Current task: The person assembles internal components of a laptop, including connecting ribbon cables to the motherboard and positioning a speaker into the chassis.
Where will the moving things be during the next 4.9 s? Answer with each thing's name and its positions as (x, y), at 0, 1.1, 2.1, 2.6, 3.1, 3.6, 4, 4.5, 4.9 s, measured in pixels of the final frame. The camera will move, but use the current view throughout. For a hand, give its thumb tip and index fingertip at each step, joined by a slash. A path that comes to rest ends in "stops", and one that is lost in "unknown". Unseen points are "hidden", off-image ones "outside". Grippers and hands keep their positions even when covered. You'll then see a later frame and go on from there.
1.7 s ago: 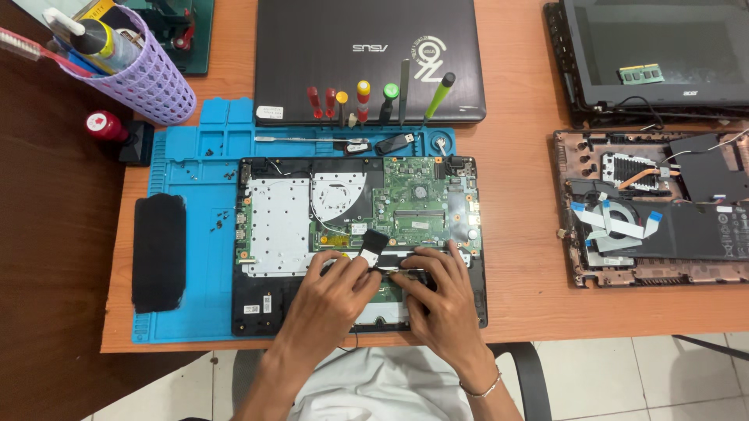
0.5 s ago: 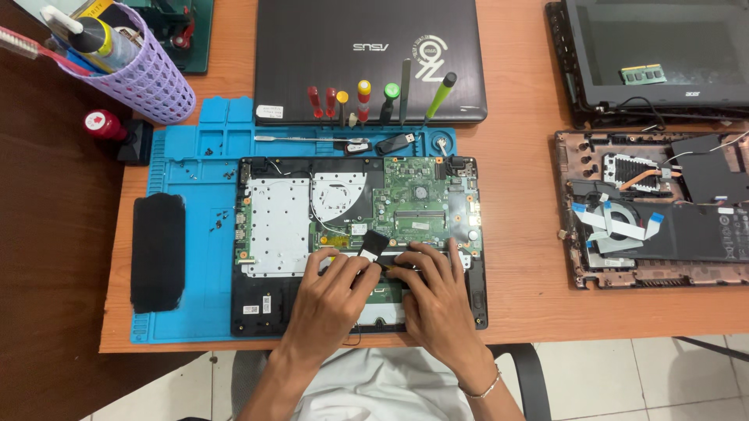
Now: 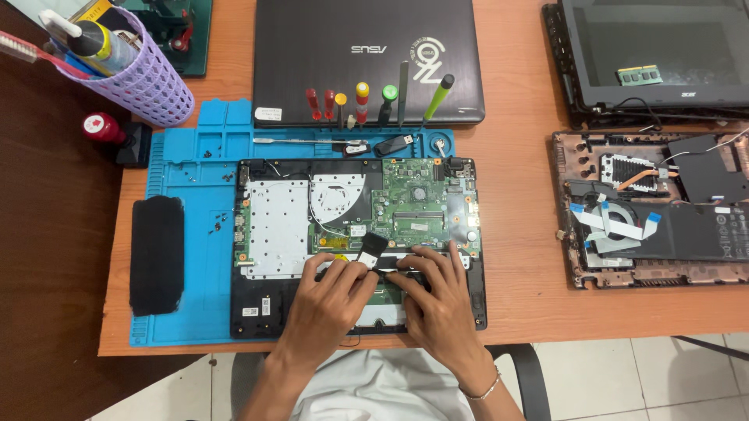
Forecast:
left hand: (359, 290)/(368, 275) (361, 293)/(373, 271) (357, 299)/(372, 270) (355, 296)/(372, 270) (354, 294)/(370, 271) (331, 295)/(355, 272) (325, 300)/(346, 283) (326, 289)/(341, 279) (326, 288)/(342, 275)
right hand: (413, 295)/(393, 276) (414, 294)/(396, 277) (413, 293)/(395, 277) (424, 283)/(413, 269) (435, 296)/(426, 290) (397, 302)/(378, 282) (394, 292)/(380, 274) (390, 286)/(378, 274) (387, 288)/(368, 277)

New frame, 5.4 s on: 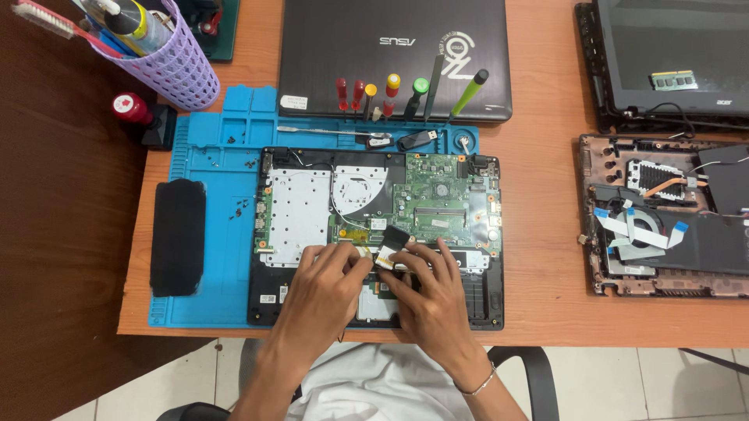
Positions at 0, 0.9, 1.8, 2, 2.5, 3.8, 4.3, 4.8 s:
right hand: (406, 287)/(382, 271) (411, 293)/(385, 269) (409, 294)/(384, 269) (412, 297)/(384, 270) stops

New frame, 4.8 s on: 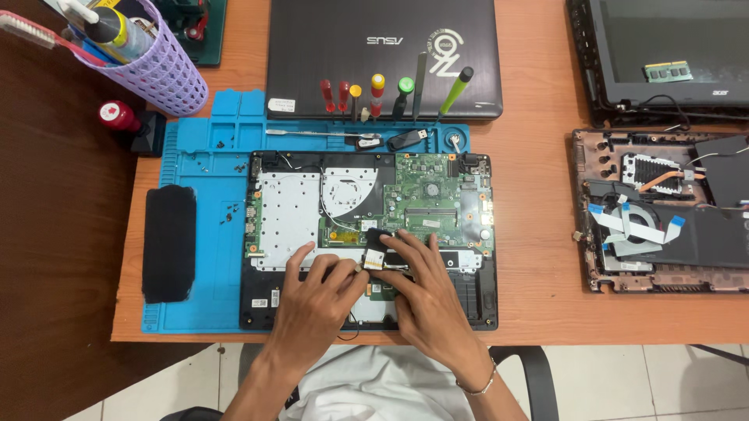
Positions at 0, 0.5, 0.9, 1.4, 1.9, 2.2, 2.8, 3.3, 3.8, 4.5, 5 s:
ribbon cable with black tape and white label: (374, 249) (376, 249) (376, 250) (376, 248) (377, 249) (375, 252) (373, 262) (354, 263) (355, 261) stops
black laptop speaker: hidden hidden hidden hidden hidden hidden (304, 302) (301, 293) (237, 279) (209, 264) (209, 264)
left hand: (352, 288)/(363, 273) (348, 275)/(350, 265) (355, 269)/(352, 257) (352, 275)/(349, 264) (350, 271)/(352, 260) (346, 266)/(346, 257) (338, 298)/(321, 288) (329, 300)/(314, 263) (273, 270)/(246, 253) (294, 279)/(288, 264) (312, 282)/(312, 276)
right hand: (408, 300)/(375, 273) (408, 301)/(374, 272) (406, 300)/(373, 274) (406, 299)/(372, 275) (407, 298)/(372, 275) (410, 297)/(379, 280) (395, 288)/(390, 279) (360, 270)/(345, 250) (355, 265)/(345, 253) (349, 277)/(342, 265) (355, 294)/(345, 280)

